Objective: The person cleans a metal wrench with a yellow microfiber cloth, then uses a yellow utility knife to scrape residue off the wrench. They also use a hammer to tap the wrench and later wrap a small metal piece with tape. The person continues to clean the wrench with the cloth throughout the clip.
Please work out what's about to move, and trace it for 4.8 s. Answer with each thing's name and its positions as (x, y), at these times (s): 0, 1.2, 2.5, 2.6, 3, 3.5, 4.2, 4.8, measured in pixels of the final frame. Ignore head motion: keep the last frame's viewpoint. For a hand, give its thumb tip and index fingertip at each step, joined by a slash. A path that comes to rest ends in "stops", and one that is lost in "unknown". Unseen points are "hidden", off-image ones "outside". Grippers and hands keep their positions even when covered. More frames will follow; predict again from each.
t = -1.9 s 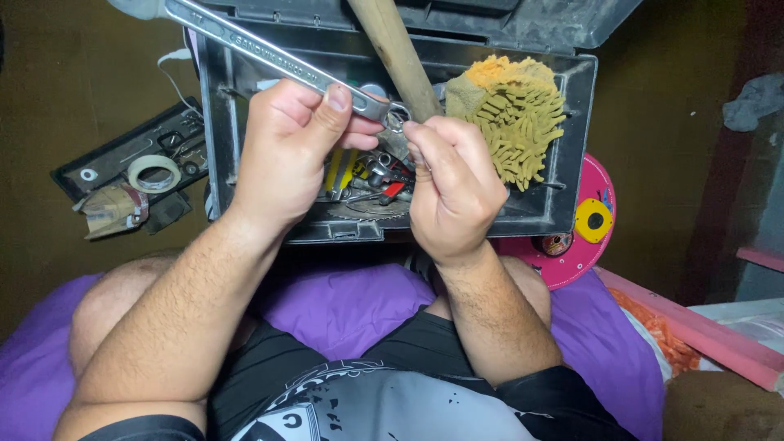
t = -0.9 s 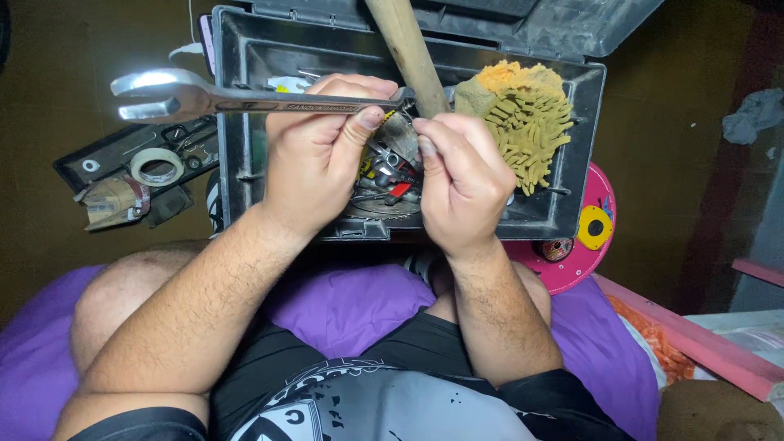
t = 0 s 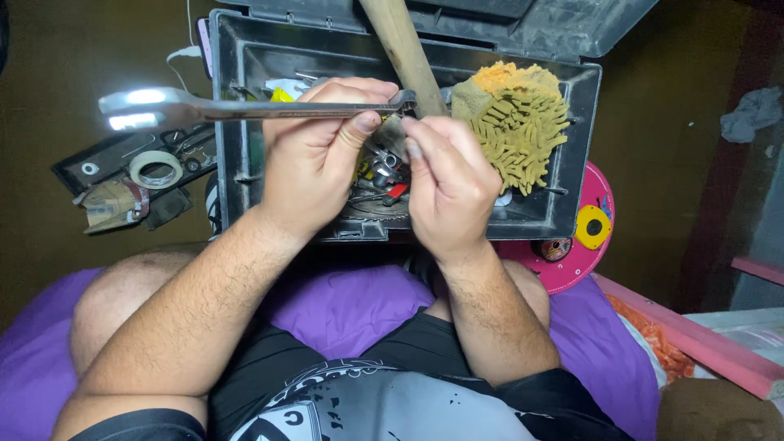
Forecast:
metal combination wrench: (255, 110) (244, 103) (276, 136) (277, 136) (293, 156) (295, 159) (296, 142) (316, 148)
left hand: (372, 108)/(389, 103) (369, 101)/(389, 98) (385, 117)/(394, 110) (383, 114)/(393, 110) (386, 120)/(397, 113) (393, 125)/(402, 120) (378, 110)/(384, 104) (385, 116)/(388, 112)
right hand: (416, 138)/(404, 121) (435, 141)/(422, 124) (428, 142)/(418, 126) (428, 142)/(417, 126) (428, 139)/(416, 120) (423, 132)/(417, 114) (422, 131)/(415, 112) (421, 138)/(414, 119)

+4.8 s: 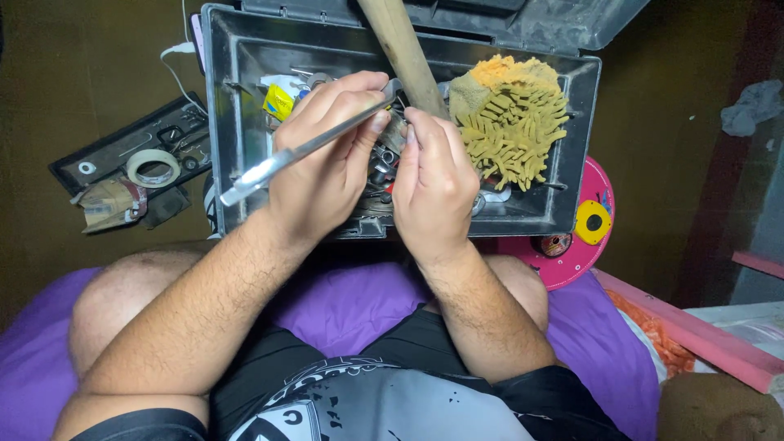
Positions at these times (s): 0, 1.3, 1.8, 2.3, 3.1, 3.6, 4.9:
metal combination wrench: (311, 145) (313, 144) (302, 118) (277, 50) (288, 52) (295, 60) (287, 54)
left hand: (380, 111)/(384, 107) (378, 112)/(383, 99) (378, 110)/(385, 102) (351, 88)/(327, 136) (360, 93)/(333, 138) (363, 101)/(342, 138) (358, 94)/(327, 144)
right hand: (417, 134)/(410, 114) (432, 134)/(417, 113) (425, 131)/(411, 113) (428, 126)/(410, 122) (433, 134)/(403, 125) (417, 134)/(394, 127) (438, 133)/(404, 126)

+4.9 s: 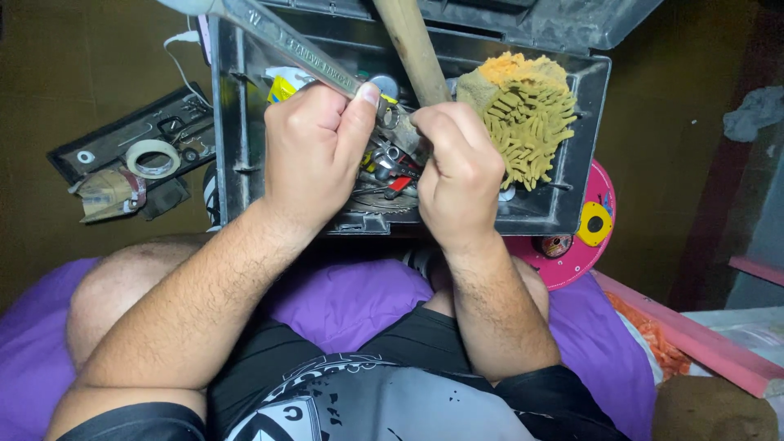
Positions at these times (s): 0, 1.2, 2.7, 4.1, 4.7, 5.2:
metal combination wrench: (296, 45) (276, 45) (306, 51) (316, 47) (348, 51) (349, 47)
left hand: (368, 88)/(335, 138) (370, 86)/(377, 120) (365, 88)/(369, 118) (371, 87)/(367, 122) (382, 106)/(393, 119) (385, 109)/(397, 119)
right hand: (447, 130)/(412, 121) (465, 137)/(421, 116) (435, 143)/(409, 147) (422, 140)/(412, 152) (538, 113)/(548, 43) (489, 117)/(496, 123)

